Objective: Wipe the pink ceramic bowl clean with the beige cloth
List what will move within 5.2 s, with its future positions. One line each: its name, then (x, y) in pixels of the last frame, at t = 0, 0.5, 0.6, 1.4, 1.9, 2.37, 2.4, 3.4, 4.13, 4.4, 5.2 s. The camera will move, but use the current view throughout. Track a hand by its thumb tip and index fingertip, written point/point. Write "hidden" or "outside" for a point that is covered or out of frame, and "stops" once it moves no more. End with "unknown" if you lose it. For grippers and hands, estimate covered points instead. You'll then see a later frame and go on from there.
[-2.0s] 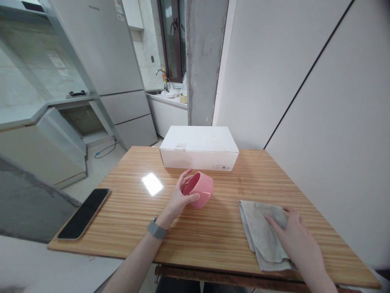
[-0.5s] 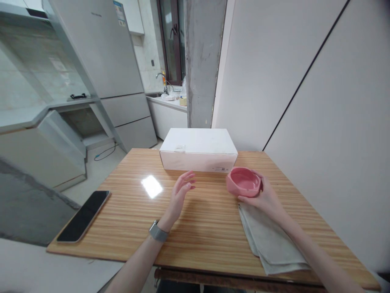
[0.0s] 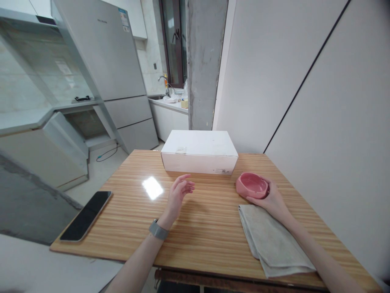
pink ceramic bowl: (252, 186) (251, 187) (251, 188) (251, 188) (251, 188) (251, 188) (251, 188) (251, 188) (251, 188) (251, 188) (242, 186)
left hand: (187, 181)/(190, 176) (187, 183)/(192, 180) (188, 183)/(193, 181) (205, 197)/(206, 204) (204, 197)/(206, 205) (204, 197)/(206, 204) (204, 197)/(206, 204) (205, 197)/(206, 204) (204, 197)/(205, 204) (200, 193)/(202, 199) (201, 196)/(203, 202)
right hand: (248, 194)/(260, 177) (250, 195)/(262, 174) (258, 187)/(265, 173) (203, 201)/(201, 195) (203, 201)/(200, 196) (203, 202)/(200, 196) (203, 202)/(200, 195) (203, 202)/(200, 196) (205, 201)/(202, 196) (243, 188)/(243, 181) (234, 191)/(243, 174)

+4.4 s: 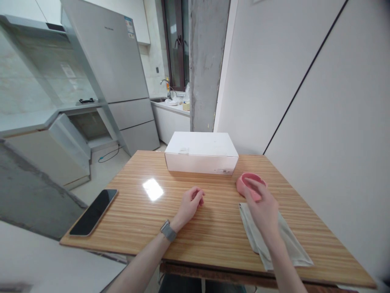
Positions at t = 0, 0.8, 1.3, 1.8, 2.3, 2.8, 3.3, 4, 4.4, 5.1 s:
pink ceramic bowl: (250, 185) (242, 185) (188, 182) (142, 179) stops
beige cloth: (277, 238) (277, 238) (277, 238) (277, 238) (277, 238) (277, 238) (271, 238) (170, 220) (137, 214) (134, 213)
left hand: (203, 191)/(204, 197) (204, 194)/(205, 200) (191, 215)/(192, 226) (171, 241)/(177, 254) (176, 242)/(180, 258) (197, 231)/(196, 248) (214, 220)/(216, 223) (164, 203)/(161, 199) (130, 202)/(129, 195) (210, 221)/(217, 218)
right hand: (243, 186)/(244, 180) (235, 190)/(244, 174) unknown

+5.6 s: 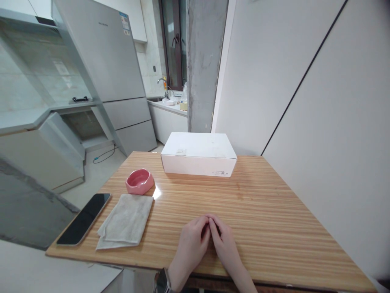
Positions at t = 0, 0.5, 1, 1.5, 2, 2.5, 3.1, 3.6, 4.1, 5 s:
pink ceramic bowl: (140, 181) (140, 181) (140, 181) (140, 181) (140, 181) (140, 181) (140, 181) (142, 181) (161, 183) (202, 188)
left hand: (207, 227)/(214, 226) (207, 227)/(214, 226) (207, 227)/(214, 227) (207, 227)/(214, 227) (207, 227)/(214, 226) (207, 227)/(213, 226) (206, 226)/(212, 226) (151, 180)/(130, 168) unknown

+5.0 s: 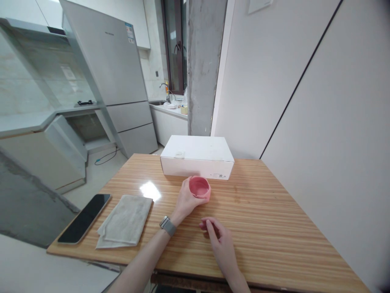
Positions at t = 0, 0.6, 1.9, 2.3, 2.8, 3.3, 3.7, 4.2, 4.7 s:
beige cloth: (126, 220) (125, 218) (201, 240) (204, 232) (229, 225) (227, 188) (221, 185) (219, 184) (203, 181)
left hand: (207, 199)/(194, 176) (148, 215)/(143, 213) (195, 217)/(198, 220) (219, 243)/(224, 240) (208, 233)/(215, 226) (201, 202)/(189, 175) (203, 203)/(195, 177) (204, 201)/(195, 175) (204, 205)/(196, 177)
right hand: (207, 221)/(202, 222) (210, 220)/(203, 221) (211, 223)/(206, 224) (222, 220)/(210, 222) (233, 217)/(231, 214) (232, 183)/(231, 182) (222, 183)/(221, 183) (221, 185)/(218, 186) (204, 201)/(198, 184)

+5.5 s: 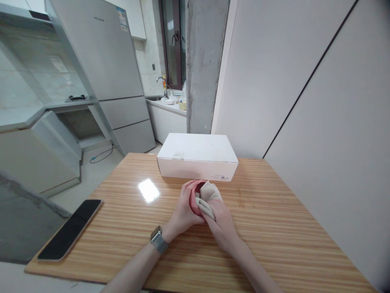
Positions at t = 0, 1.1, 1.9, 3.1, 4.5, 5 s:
beige cloth: (208, 199) (201, 203) (201, 199) (200, 202) stops
left hand: (208, 216)/(201, 183) (188, 183)/(200, 185) (189, 186)/(200, 190) (191, 186)/(204, 188) (189, 186)/(200, 188) (188, 186)/(196, 190)
right hand: (201, 208)/(200, 214) (194, 223)/(188, 217) (191, 209)/(189, 218) (191, 214)/(188, 220) (189, 209)/(190, 204) (190, 211)/(190, 215)

